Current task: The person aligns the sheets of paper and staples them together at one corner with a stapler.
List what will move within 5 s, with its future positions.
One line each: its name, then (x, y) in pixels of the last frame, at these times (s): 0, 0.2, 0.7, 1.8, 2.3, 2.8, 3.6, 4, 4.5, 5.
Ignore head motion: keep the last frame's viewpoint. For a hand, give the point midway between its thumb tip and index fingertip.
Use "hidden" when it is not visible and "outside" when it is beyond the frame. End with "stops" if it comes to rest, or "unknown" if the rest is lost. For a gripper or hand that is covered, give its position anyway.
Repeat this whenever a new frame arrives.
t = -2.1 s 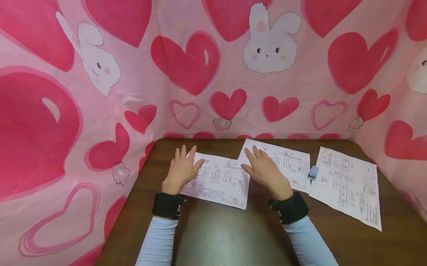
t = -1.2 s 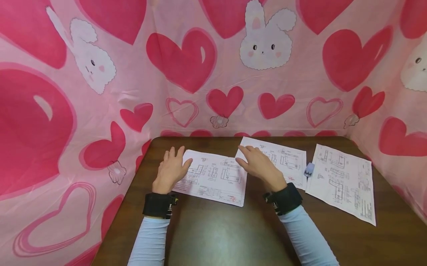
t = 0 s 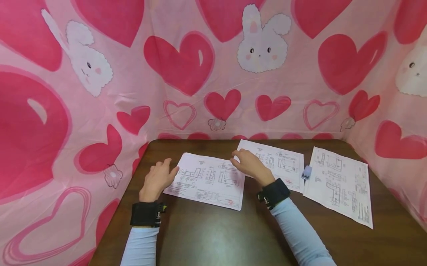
left hand: (169, 166) (168, 168) (168, 172) (164, 178) (164, 179) (165, 179) (166, 183) stops
right hand: (228, 159) (228, 159) (229, 160) (230, 160) (231, 158) (231, 162) (232, 165) stops

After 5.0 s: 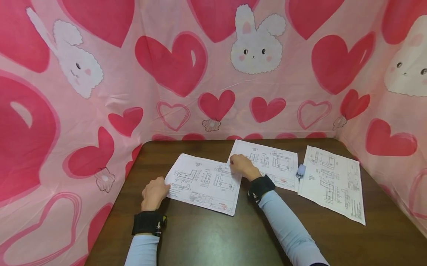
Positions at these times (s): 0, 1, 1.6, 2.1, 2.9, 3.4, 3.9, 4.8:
white sheet with technical drawing: (204, 183) (200, 177) (201, 173) (202, 167) (209, 165) (213, 158) stops
left hand: (161, 188) (156, 167) (156, 159) (160, 153) (170, 146) (177, 137) (175, 136) (175, 140)
right hand: (229, 166) (229, 167) (234, 172) (235, 173) (235, 165) (231, 152) (234, 150) (235, 153)

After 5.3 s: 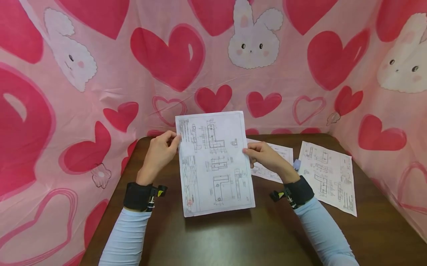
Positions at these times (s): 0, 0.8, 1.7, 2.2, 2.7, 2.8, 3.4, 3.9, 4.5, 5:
white sheet with technical drawing: (215, 162) (216, 183) (217, 202) (218, 210) (219, 214) (219, 214) (220, 216) stops
left hand: (177, 138) (179, 156) (183, 177) (185, 185) (187, 188) (187, 190) (189, 193) (189, 194) (186, 191) (186, 185)
right hand: (239, 153) (238, 172) (240, 195) (242, 205) (244, 210) (244, 211) (245, 213) (245, 213) (248, 212) (247, 203)

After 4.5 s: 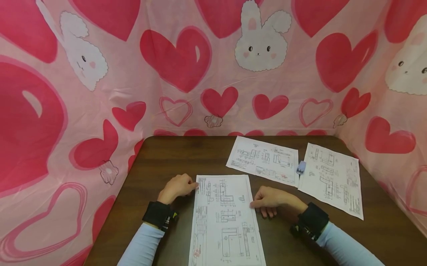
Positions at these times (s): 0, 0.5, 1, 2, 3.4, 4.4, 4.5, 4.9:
left hand: (192, 190) (192, 183) (194, 173) (207, 163) (218, 157) (225, 159) stops
right hand: (253, 212) (252, 203) (255, 188) (262, 165) (278, 149) (281, 150) (282, 150) (286, 150)

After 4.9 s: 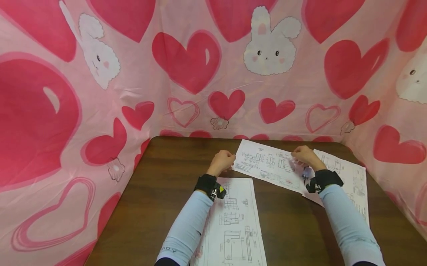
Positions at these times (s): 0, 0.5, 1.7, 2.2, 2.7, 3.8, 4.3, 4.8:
left hand: (232, 159) (229, 160) (229, 164) (228, 166) (228, 168) (226, 170) (228, 171) (231, 169)
right hand: (292, 155) (293, 156) (297, 157) stops

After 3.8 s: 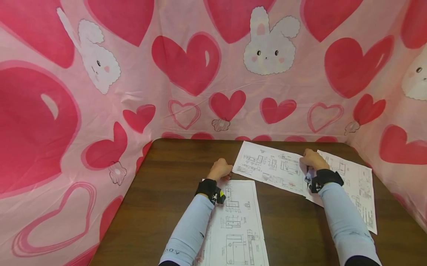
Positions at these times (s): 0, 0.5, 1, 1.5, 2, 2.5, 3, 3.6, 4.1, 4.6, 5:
white sheet with technical drawing: (271, 166) (271, 166) (271, 167) (272, 167) (273, 168) (273, 168) (272, 164) (270, 158) (267, 153) (264, 144) (260, 139)
left hand: (228, 172) (229, 173) (233, 170) (235, 169) (238, 169) (238, 173) (236, 167) (233, 161) (227, 154) (221, 146) (216, 139)
right hand: (304, 160) (303, 161) (302, 160) (302, 160) (301, 159) (301, 159) (303, 155) (304, 150) (303, 148) (302, 145) (299, 144)

